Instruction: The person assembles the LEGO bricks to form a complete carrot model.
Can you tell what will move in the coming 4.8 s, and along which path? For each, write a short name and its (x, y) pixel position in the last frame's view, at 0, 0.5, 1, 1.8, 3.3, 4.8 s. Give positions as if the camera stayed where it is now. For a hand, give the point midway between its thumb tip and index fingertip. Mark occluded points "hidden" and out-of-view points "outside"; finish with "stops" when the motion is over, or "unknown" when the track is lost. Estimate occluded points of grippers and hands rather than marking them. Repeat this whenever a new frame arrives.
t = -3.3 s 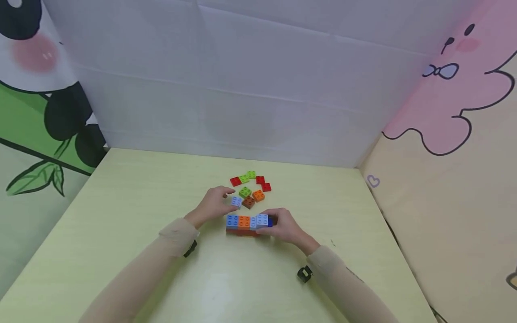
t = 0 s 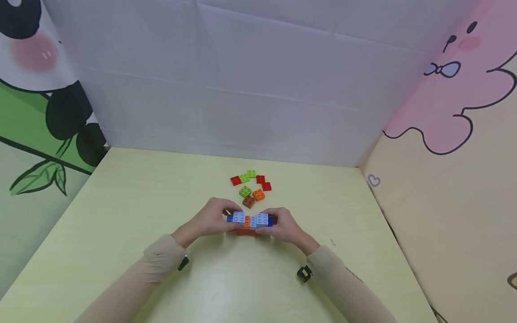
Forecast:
brown square LEGO brick: (249, 202) (249, 202) (249, 202) (249, 202) (249, 202) (261, 200)
right hand: (249, 222) (250, 223) (249, 222) (249, 223) (253, 205) (255, 200)

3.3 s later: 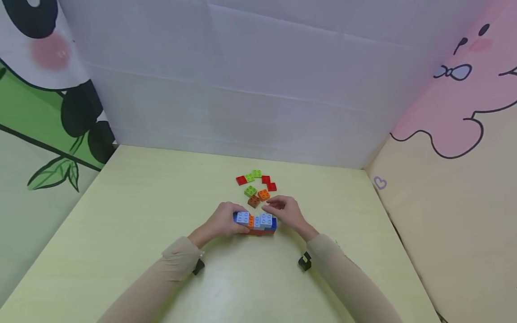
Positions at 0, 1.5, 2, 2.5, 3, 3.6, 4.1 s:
brown square LEGO brick: (254, 202) (266, 199) (263, 206) (260, 214) (259, 217) stops
right hand: (258, 204) (260, 199) (257, 206) (254, 213) (253, 217) (251, 219) (250, 221)

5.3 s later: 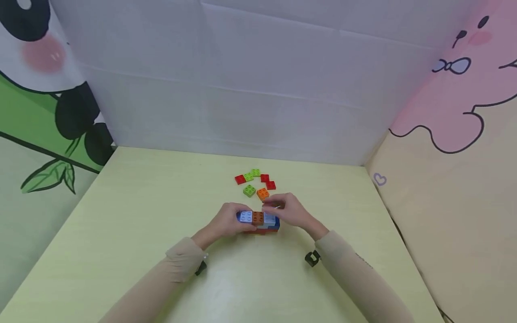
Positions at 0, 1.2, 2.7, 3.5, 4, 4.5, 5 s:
orange square LEGO brick: (263, 194) (263, 196) (267, 209) (266, 213) stops
right hand: (255, 206) (254, 195) (258, 210) (256, 215) stops

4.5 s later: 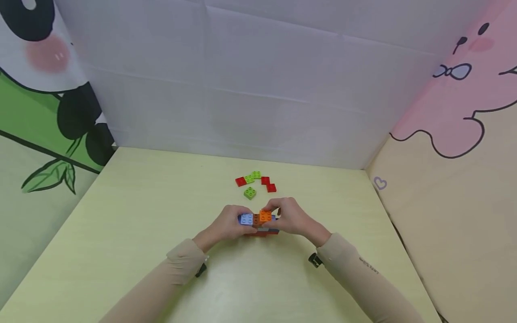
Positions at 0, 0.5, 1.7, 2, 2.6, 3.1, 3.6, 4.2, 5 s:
lime green square LEGO brick: (250, 193) (250, 193) (250, 193) (250, 192) (248, 194) (245, 195) (248, 203) (253, 214) (253, 217)
left hand: (249, 224) (249, 224) (245, 190) (245, 193) (244, 194) (241, 195) (245, 202) (248, 215) (250, 218)

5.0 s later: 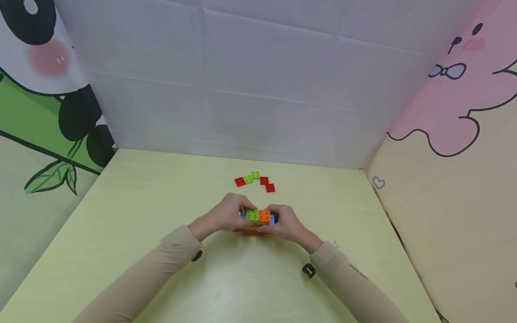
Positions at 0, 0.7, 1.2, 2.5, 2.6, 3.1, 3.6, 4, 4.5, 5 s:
flat red LEGO plate: (271, 188) (271, 188) (271, 188) (271, 188) (271, 188) (270, 188) (271, 192) (274, 193) (274, 198) (273, 210)
right hand: (251, 222) (251, 222) (251, 222) (264, 190) (264, 188) (263, 187) (262, 191) (263, 194) (264, 200) (262, 212)

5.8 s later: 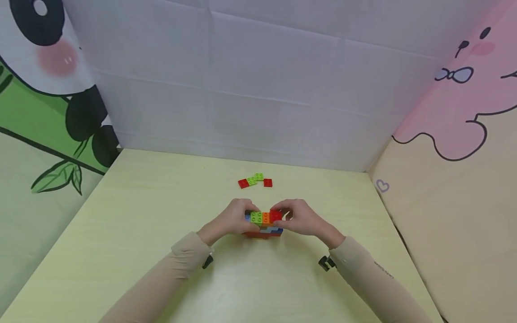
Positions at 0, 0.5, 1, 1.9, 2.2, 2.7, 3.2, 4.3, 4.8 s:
left hand: (255, 222) (255, 221) (256, 221) (254, 221) (255, 221) (255, 222) (255, 222) (243, 209) (234, 184)

